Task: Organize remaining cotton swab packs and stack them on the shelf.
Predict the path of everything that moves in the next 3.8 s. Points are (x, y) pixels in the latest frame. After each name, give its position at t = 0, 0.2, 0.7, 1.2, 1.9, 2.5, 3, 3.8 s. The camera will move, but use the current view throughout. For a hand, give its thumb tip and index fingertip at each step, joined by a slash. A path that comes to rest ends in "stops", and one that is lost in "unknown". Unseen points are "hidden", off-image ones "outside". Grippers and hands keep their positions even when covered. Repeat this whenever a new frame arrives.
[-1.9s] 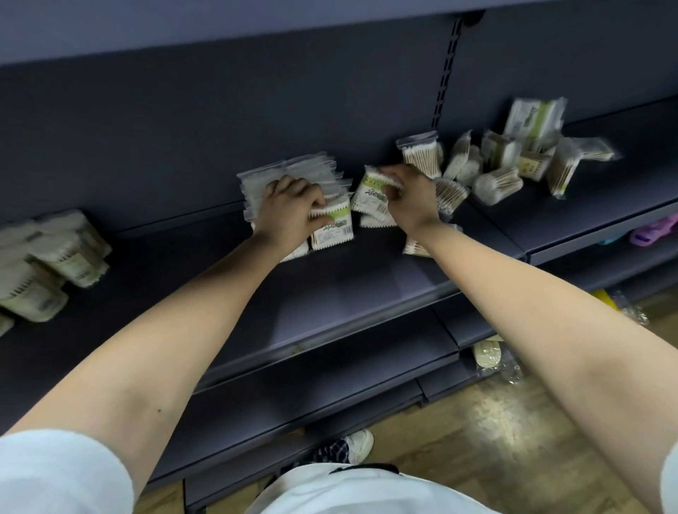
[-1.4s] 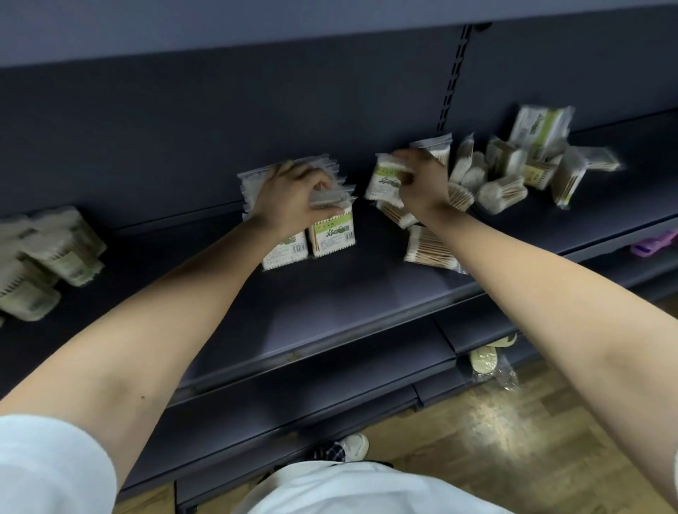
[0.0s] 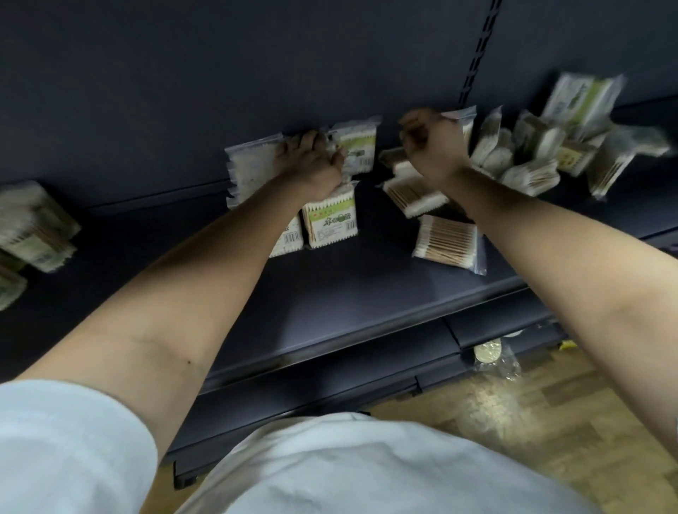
green-label cotton swab bag: (413, 195) (400, 198) (412, 158) (389, 182) (383, 151) (384, 145) (401, 146) (401, 146)
green-label cotton swab bag: (395, 161) (395, 161) (395, 161) (395, 161) (395, 161) (395, 161) (395, 161) (431, 172)
green-label cotton swab bag: (476, 185) (476, 185) hidden hidden hidden hidden (451, 192) (464, 185)
left hand: (340, 150)/(319, 131) (340, 148)/(320, 133) (386, 159)/(381, 106) (393, 157)/(388, 145) (363, 125)/(370, 121) (358, 125)/(372, 137) (409, 148)/(413, 136) (408, 186)/(411, 172)
right hand: (408, 136)/(402, 126) (395, 183)/(402, 168) (421, 146)/(419, 135) (416, 165)/(412, 151) (447, 176)/(441, 167) (441, 179)/(435, 172) (441, 167)/(436, 155) (477, 188)/(466, 174)

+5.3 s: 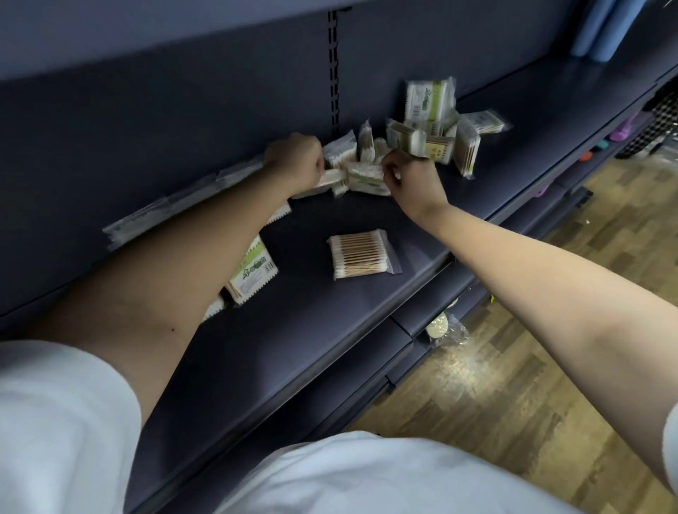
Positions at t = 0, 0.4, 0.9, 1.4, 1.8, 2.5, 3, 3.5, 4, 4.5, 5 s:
green-label cotton swab bag: (321, 182) (313, 214) (312, 219) (266, 202) (262, 181) hidden hidden hidden hidden hidden hidden
green-label cotton swab bag: (367, 178) (363, 200) (361, 201) (320, 208) (283, 214) (274, 217) (273, 216) (272, 214) (273, 212) (271, 210) (277, 210)
left hand: (314, 165)/(318, 173) (311, 192)/(313, 190) (324, 207)/(318, 194) (269, 199)/(262, 180) (250, 201)/(256, 188) (266, 213)/(259, 191) (268, 206)/(262, 188) (268, 206)/(260, 190) (268, 203)/(262, 186) (267, 201)/(259, 182) (265, 183)/(263, 187)
right hand: (388, 168)/(386, 167) (387, 177)/(380, 177) (381, 191)/(368, 176) (345, 187)/(327, 181) (290, 214)/(283, 187) (281, 218)/(265, 186) (287, 218)/(272, 184) (284, 220)/(282, 177) (283, 218)/(283, 172) (284, 221)/(282, 169) (371, 167)/(357, 132)

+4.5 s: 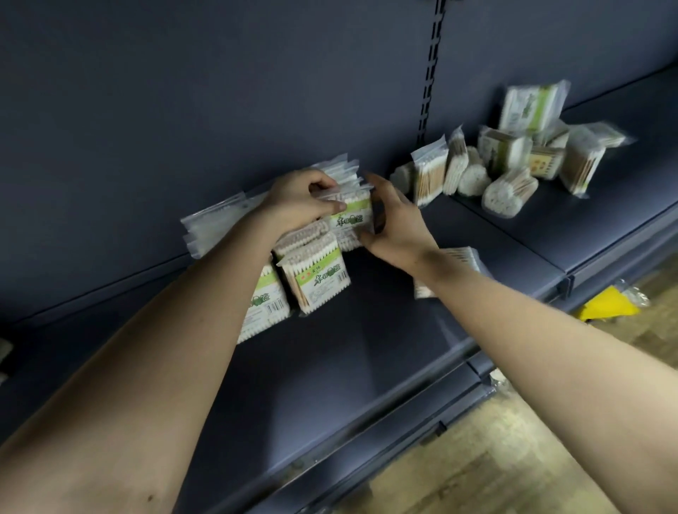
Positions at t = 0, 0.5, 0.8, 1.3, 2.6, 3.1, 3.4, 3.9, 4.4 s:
green-label cotton swab bag: (453, 265) (453, 265) (453, 265) (457, 275) (442, 282) (433, 257) (405, 216) (356, 243) (343, 217)
green-label cotton swab bag: (429, 172) (429, 172) (429, 172) (434, 183) (489, 195) (485, 214) (477, 220) (413, 237) (387, 249)
left hand: (346, 205)/(339, 186) (347, 185)/(343, 191) (356, 147)/(353, 146) (464, 272)/(438, 250) (447, 286)/(421, 248) (431, 266)/(414, 215) (401, 218)/(374, 190) (355, 240)/(336, 215) (336, 223)/(335, 207)
right hand: (362, 228)/(366, 172) (468, 175)/(455, 135) (475, 168)/(456, 136) (440, 180)/(419, 154) (487, 192)/(466, 163) (479, 215)/(474, 184) (474, 222)/(467, 192) (412, 252)/(407, 220) (375, 267)/(378, 225)

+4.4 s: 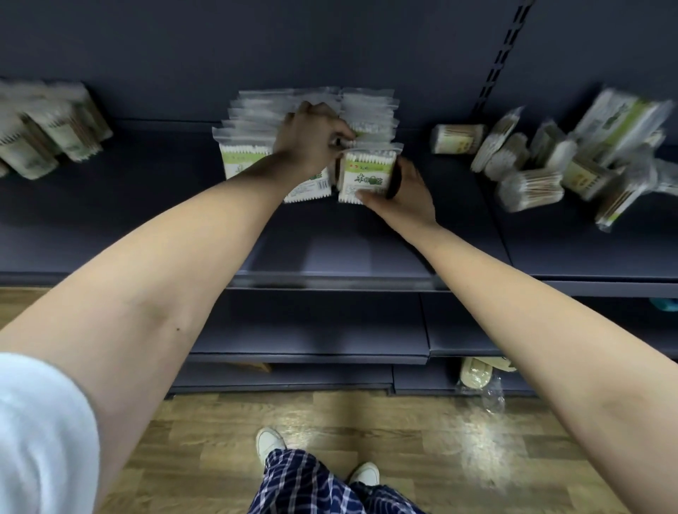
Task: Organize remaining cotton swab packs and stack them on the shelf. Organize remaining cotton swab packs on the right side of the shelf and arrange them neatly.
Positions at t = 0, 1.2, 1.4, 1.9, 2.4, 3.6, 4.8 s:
left hand: (345, 141)/(354, 129) (316, 173)/(284, 106) (298, 171)/(214, 132) (291, 183)/(209, 148) (298, 184)/(218, 145) (486, 193)/(450, 110) (449, 157)/(437, 138)
right hand: (358, 191)/(385, 163) (356, 191)/(390, 179) (358, 194)/(390, 177) (360, 194)/(391, 173) (365, 187)/(387, 162) (527, 185)/(554, 151) (517, 204)/(549, 172)

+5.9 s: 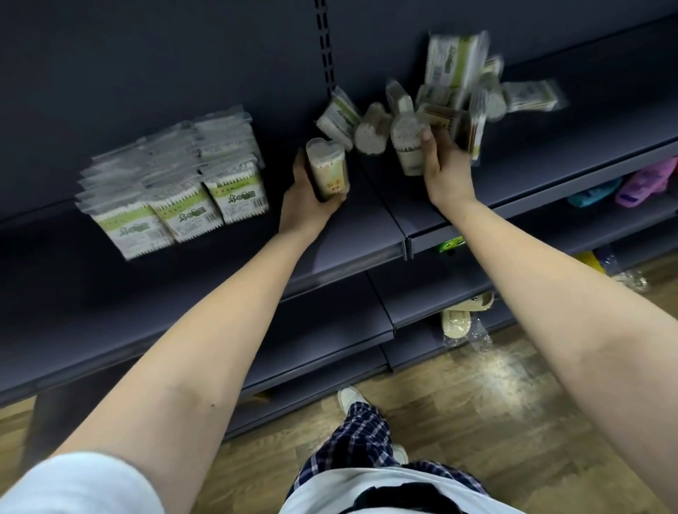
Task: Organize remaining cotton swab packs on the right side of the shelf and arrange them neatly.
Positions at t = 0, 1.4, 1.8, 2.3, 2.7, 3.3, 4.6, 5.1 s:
heart-shaped cotton swab tub: (328, 167) (337, 164) (338, 163) (341, 165) (343, 167) (339, 158) outside outside
heart-shaped cotton swab tub: (410, 143) (385, 160) (389, 145) (395, 149) (400, 142) (380, 132) outside outside
left hand: (345, 193)/(305, 148) (354, 189)/(331, 158) (355, 188)/(329, 160) (360, 189)/(331, 164) (362, 193)/(336, 161) (360, 190)/(333, 154) outside outside
right hand: (424, 132)/(417, 140) (395, 164)/(408, 143) (395, 167)/(410, 138) (378, 174)/(411, 136) (382, 173)/(420, 124) (367, 169)/(393, 132) outside outside

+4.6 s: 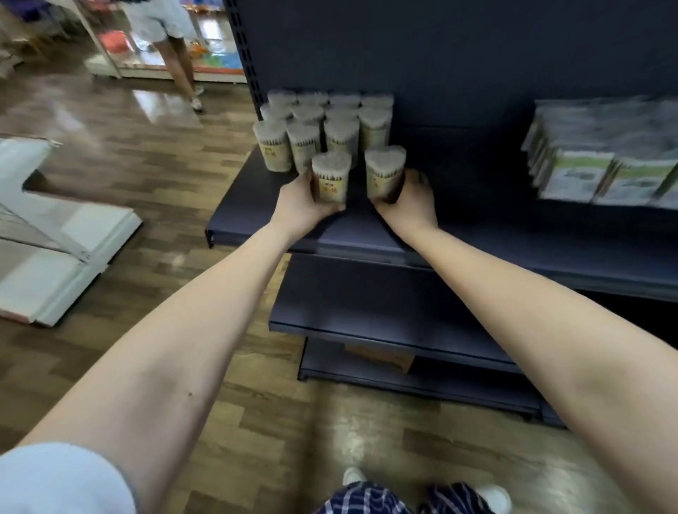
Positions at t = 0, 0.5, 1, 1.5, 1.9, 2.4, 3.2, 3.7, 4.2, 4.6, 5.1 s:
heart-shaped cotton swab tub: (332, 177) (345, 168) (349, 167) (350, 168) (372, 171) (371, 164) (360, 162) (360, 162) hidden hidden hidden
heart-shaped cotton swab tub: (385, 173) (394, 162) (378, 145) (376, 142) (374, 133) (374, 133) hidden hidden hidden hidden hidden
left hand: (347, 205)/(323, 172) (357, 194)/(329, 167) (360, 187)/(331, 161) (360, 187)/(332, 161) (366, 195)/(351, 158) (361, 189)/(346, 168) (436, 150)/(421, 116) outside outside outside outside
right hand: (373, 197)/(396, 176) (376, 187)/(406, 168) (368, 168)/(393, 153) (372, 167)/(389, 149) (393, 175)/(398, 146) (364, 180)/(386, 168) (447, 137)/(465, 116) outside outside outside outside

